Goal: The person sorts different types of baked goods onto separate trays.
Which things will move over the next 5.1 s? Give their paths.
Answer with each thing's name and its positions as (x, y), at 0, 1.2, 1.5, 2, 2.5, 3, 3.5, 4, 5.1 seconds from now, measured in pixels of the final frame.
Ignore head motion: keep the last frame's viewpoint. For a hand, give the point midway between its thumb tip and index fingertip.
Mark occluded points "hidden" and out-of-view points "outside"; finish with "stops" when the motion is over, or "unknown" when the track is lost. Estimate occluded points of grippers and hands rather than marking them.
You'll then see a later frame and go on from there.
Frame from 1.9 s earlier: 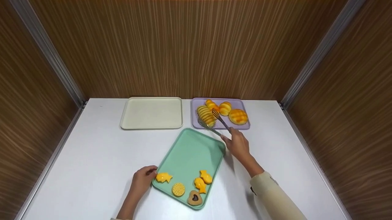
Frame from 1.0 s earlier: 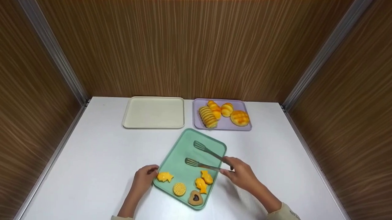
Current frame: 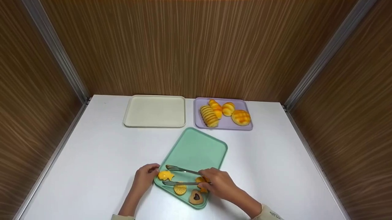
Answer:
metal tongs: (186, 177) (189, 175) (188, 175) (186, 176) (190, 172) (192, 164) (194, 152) (196, 136) (190, 124)
yellow fish-shaped cookie: (165, 175) (169, 174) (169, 174) (169, 174) (172, 170) (174, 162) (177, 146) (180, 131) (179, 120)
right hand: (201, 178) (205, 177) (203, 176) (202, 177) (204, 174) (207, 168) (209, 155) (208, 140) (201, 129)

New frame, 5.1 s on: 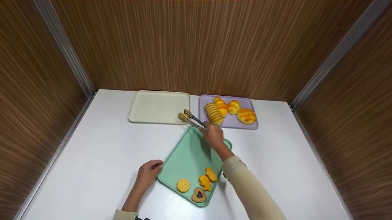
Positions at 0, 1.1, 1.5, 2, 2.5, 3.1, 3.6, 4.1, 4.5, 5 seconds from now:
metal tongs: (194, 121) (200, 138) (206, 156) (206, 176) (205, 178) (204, 176) (200, 167) (196, 150) (192, 137) (194, 128)
round yellow cookie: (183, 185) (183, 185) (183, 185) (183, 185) (183, 181) (182, 177) (178, 166) (177, 146) (175, 133) (179, 124)
right hand: (205, 127) (215, 142) (219, 159) (220, 175) (219, 176) (219, 175) (215, 167) (212, 153) (206, 141) (205, 132)

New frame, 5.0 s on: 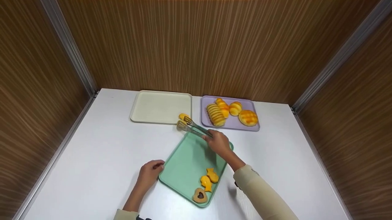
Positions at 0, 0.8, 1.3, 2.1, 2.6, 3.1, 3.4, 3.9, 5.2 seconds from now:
metal tongs: (196, 129) (193, 120) (193, 121) (211, 151) (228, 166) (235, 175) (236, 177) (234, 173) (223, 164)
round yellow cookie: (181, 125) (181, 116) stops
yellow fish-shaped cookie: (213, 175) (213, 175) (213, 175) (213, 175) (213, 175) (213, 175) (212, 174) (212, 169) (203, 158)
right hand: (207, 133) (204, 127) (205, 128) (225, 156) (243, 170) (249, 178) (251, 179) (250, 176) (239, 167)

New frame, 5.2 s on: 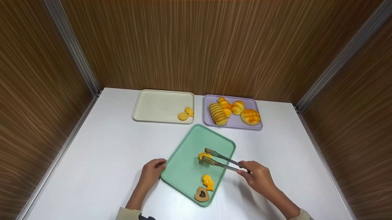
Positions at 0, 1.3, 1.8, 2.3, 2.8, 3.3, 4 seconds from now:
metal tongs: (225, 163) (198, 128) (191, 123) (186, 121) (182, 118) (186, 119) (209, 146)
yellow fish-shaped cookie: (205, 156) (185, 120) (178, 118) (174, 117) (171, 115) stops
right hand: (241, 166) (210, 132) (202, 128) (197, 128) (193, 124) (199, 125) (224, 151)

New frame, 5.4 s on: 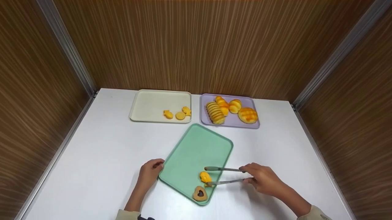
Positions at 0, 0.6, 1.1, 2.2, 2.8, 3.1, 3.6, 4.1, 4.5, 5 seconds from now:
metal tongs: (228, 175) (224, 172) (225, 173) (219, 171) (218, 171) (216, 169) (207, 156) (201, 140) (198, 131) (194, 121)
yellow fish-shaped cookie: (206, 178) (203, 170) (204, 170) (200, 167) (199, 168) (197, 165) (190, 152) (185, 134) (183, 125) (181, 115)
right hand: (244, 174) (239, 173) (241, 175) (235, 173) (232, 173) (231, 171) (224, 161) (216, 146) (212, 137) (207, 128)

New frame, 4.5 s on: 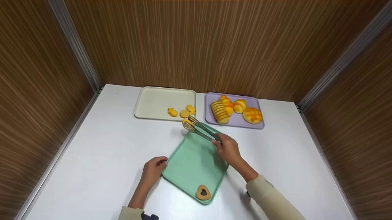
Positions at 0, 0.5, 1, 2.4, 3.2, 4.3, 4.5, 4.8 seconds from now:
metal tongs: (203, 130) (198, 120) (195, 113) (192, 110) (210, 144) (223, 186) (224, 182) (224, 178)
yellow fish-shaped cookie: (187, 123) (185, 113) (184, 107) (180, 105) stops
brown heart-shaped cookie: (203, 193) (203, 193) (203, 193) (203, 193) (203, 193) (203, 192) (203, 185) (202, 180)
right hand: (217, 136) (211, 127) (205, 121) (203, 118) (225, 149) (241, 183) (241, 180) (242, 178)

